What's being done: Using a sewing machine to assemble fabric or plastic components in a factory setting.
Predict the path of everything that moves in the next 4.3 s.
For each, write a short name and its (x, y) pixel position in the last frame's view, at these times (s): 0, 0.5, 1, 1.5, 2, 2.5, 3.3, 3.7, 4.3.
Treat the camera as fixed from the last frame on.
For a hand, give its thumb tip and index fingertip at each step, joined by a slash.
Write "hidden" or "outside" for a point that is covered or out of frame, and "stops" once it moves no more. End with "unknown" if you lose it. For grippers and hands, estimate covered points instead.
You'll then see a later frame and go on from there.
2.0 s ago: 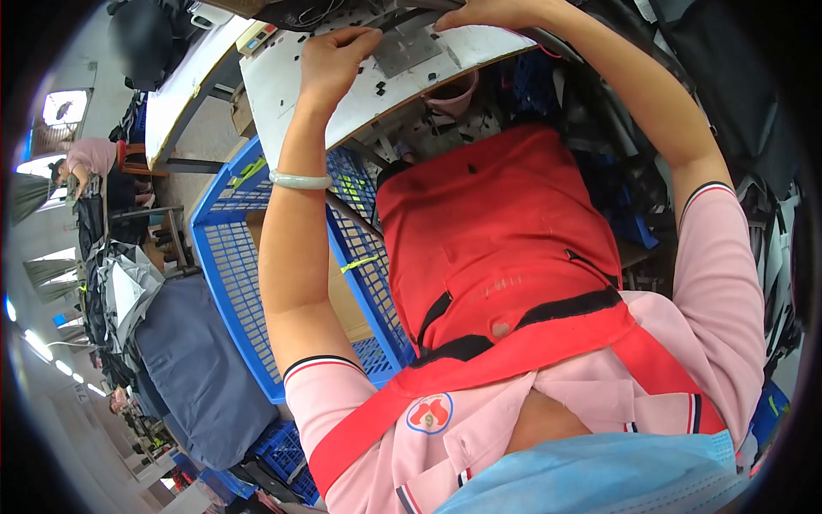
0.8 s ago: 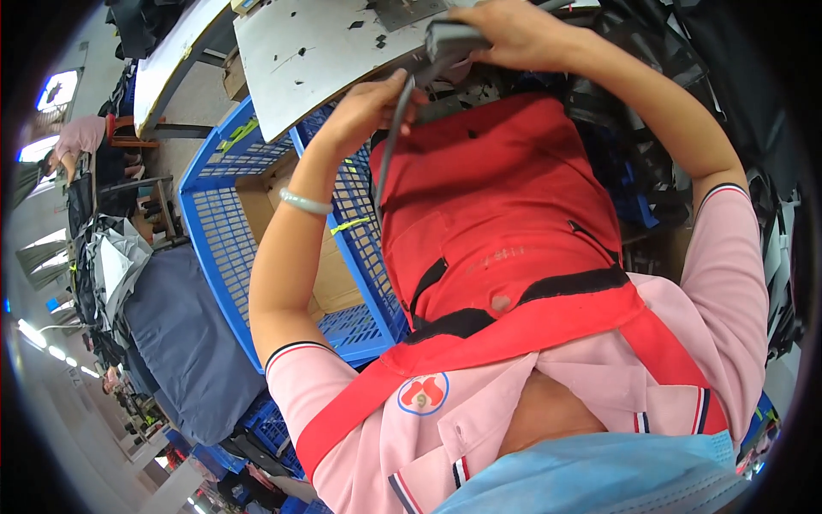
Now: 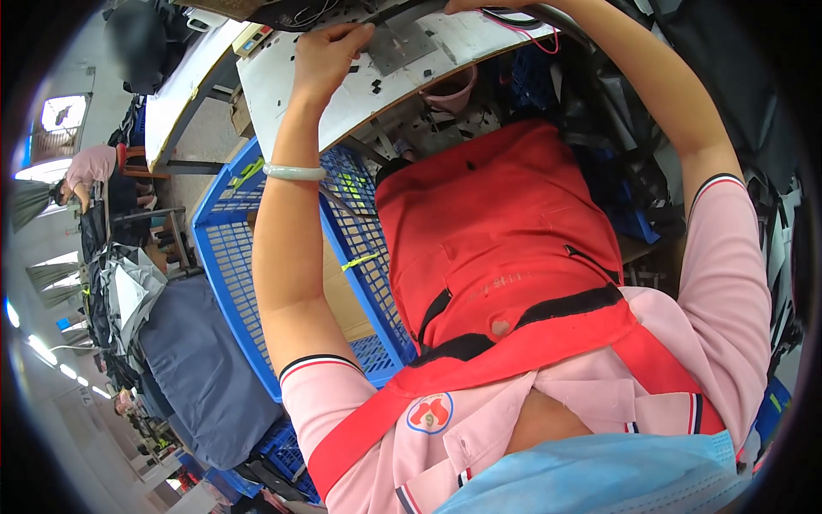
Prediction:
bundle of gray strips: (527, 10) (568, 21) (462, 110) (532, 37) (564, 12) (583, 18) (627, 219) hidden hidden
long gray and black strip: (383, 19) (333, 195) (398, 152) (393, 71) (393, 27) (378, 16) (325, 88) (341, 143) (500, 181)
left hand: (370, 28)/(368, 33) (347, 19)/(353, 29) (427, 95)/(429, 103) (380, 76)/(388, 84) (380, 34)/(379, 36) (367, 21)/(370, 20) (323, 82)/(322, 80) (347, 90)/(346, 90) (452, 223)/(455, 223)
right hand: (454, 12)/outside outside (441, 152)/(424, 143) (484, 38)/(471, 16) (483, 3)/outside outside (615, 230)/(609, 209) (605, 251)/(602, 222) (543, 140)/(530, 154)

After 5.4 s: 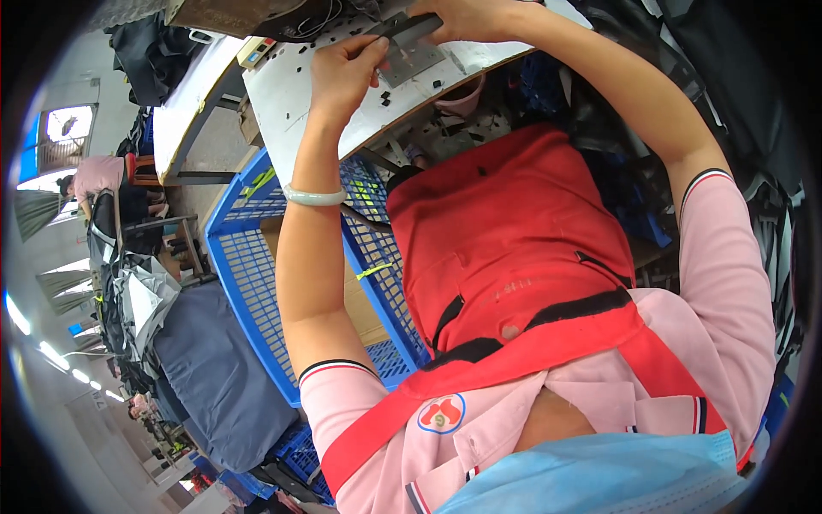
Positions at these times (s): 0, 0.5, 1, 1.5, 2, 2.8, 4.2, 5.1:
bundle of gray strips: hidden hidden (477, 121) (471, 52) (511, 22) (444, 132) (521, 26) hidden
long gray and black strip: (398, 33) (389, 22) (446, 88) (421, 98) (386, 30) (423, 94) (379, 35) (340, 125)
left hand: (387, 41)/(388, 44) (373, 25)/(378, 27) (441, 48)/(445, 65) (407, 101)/(406, 103) (375, 40)/(370, 43) (433, 51)/(427, 54) (364, 48)/(367, 53) (359, 39)/(362, 41)
right hand: (437, 41)/(429, 21) (419, 23)/(410, 5) (430, 171)/(429, 164) (458, 89)/(461, 47) (431, 38)/outside (418, 174)/(408, 168) (442, 31)/outside (432, 15)/outside

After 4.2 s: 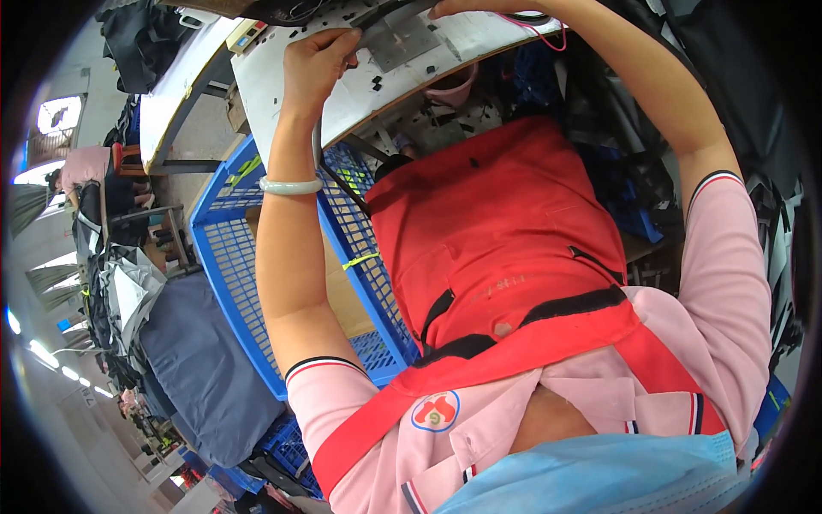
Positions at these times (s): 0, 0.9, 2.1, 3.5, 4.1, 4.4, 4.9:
bundle of gray strips: (520, 15) hidden (467, 53) (552, 36) (478, 56) (543, 42) (546, 17)
long gray and black strip: (372, 19) (328, 111) (390, 158) (334, 97) (390, 156) (395, 52) (385, 10)
left hand: (356, 32)/(360, 38) (352, 23)/(355, 26) (393, 98)/(424, 115) (342, 22)/(346, 27) (407, 116)/(419, 133) (391, 61)/(384, 58) (372, 20)/(372, 21)
right hand: (438, 17)/outside (429, 1)/outside (467, 88)/(442, 38) (448, 7)/outside (489, 89)/(468, 48) (490, 39)/(479, 10) outside

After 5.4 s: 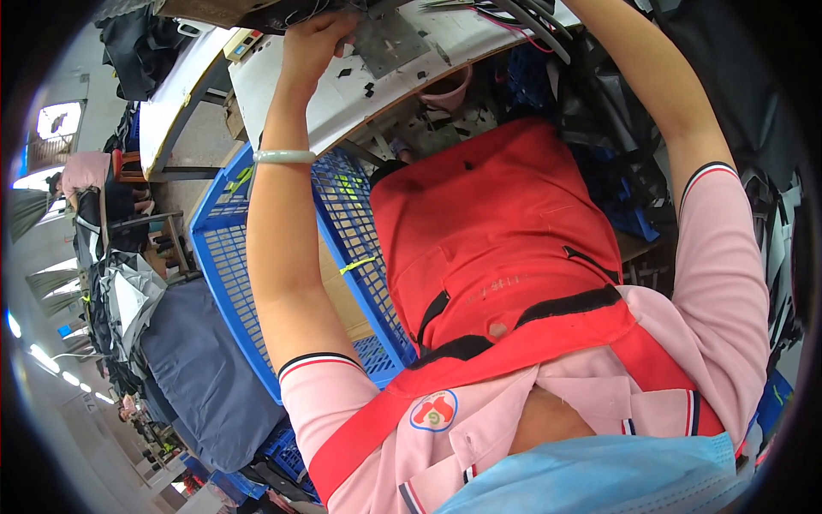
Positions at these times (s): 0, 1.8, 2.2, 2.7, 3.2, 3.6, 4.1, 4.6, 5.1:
bundle of gray strips: (529, 18) (533, 55) (557, 25) (553, 17) (557, 18) (454, 151) (489, 56) (527, 89) (548, 25)
long gray and black strip: (360, 10) (399, 106) (385, 39) (360, 23) (303, 77) (436, 97) hidden hidden hidden
left hand: (351, 20)/(357, 23) (392, 117)/(387, 99) (366, 48)/(368, 48) (349, 31)/(353, 31) (320, 29)/(330, 33) (434, 74)/(434, 79) (427, 127)/(413, 106) (429, 120)/(439, 129) (376, 39)/(390, 50)
right hand: outside (500, 62)/(491, 39) (483, 7)/outside outside outside (441, 169)/(415, 165) (484, 70)/(470, 40) (521, 98)/(505, 73) (503, 15)/(502, 9)

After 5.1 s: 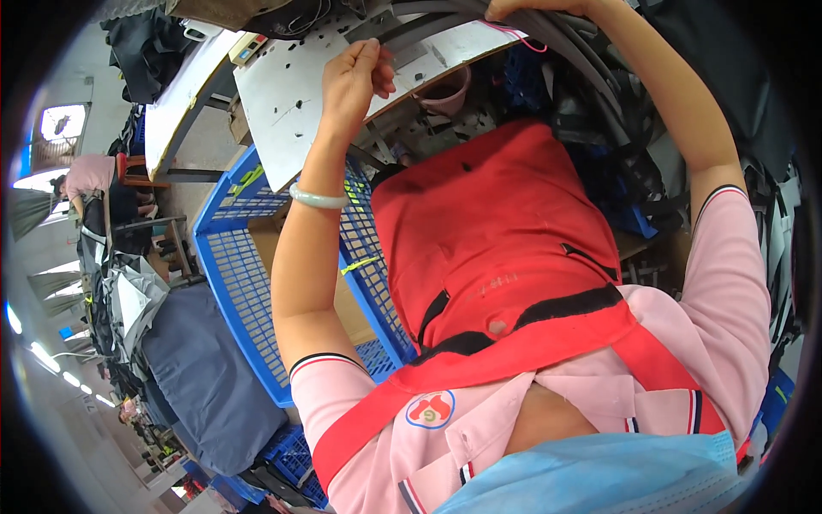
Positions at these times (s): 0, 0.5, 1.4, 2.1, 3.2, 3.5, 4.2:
bundle of gray strips: (539, 26) (541, 18) (551, 59) hidden hidden hidden hidden
black scissors with pink cord: (501, 24) (501, 24) (501, 24) (501, 24) outside outside outside
left hand: (377, 43)/(391, 53) (355, 27)/(369, 37) (313, 44)/(326, 50) (439, 175)/(437, 165) (440, 180)/(442, 175) (443, 184)/(444, 180) (528, 97)/(533, 74)
right hand: (496, 18)/(496, 12) outside (490, 7)/(491, 8) (638, 293)/(638, 275) outside outside outside

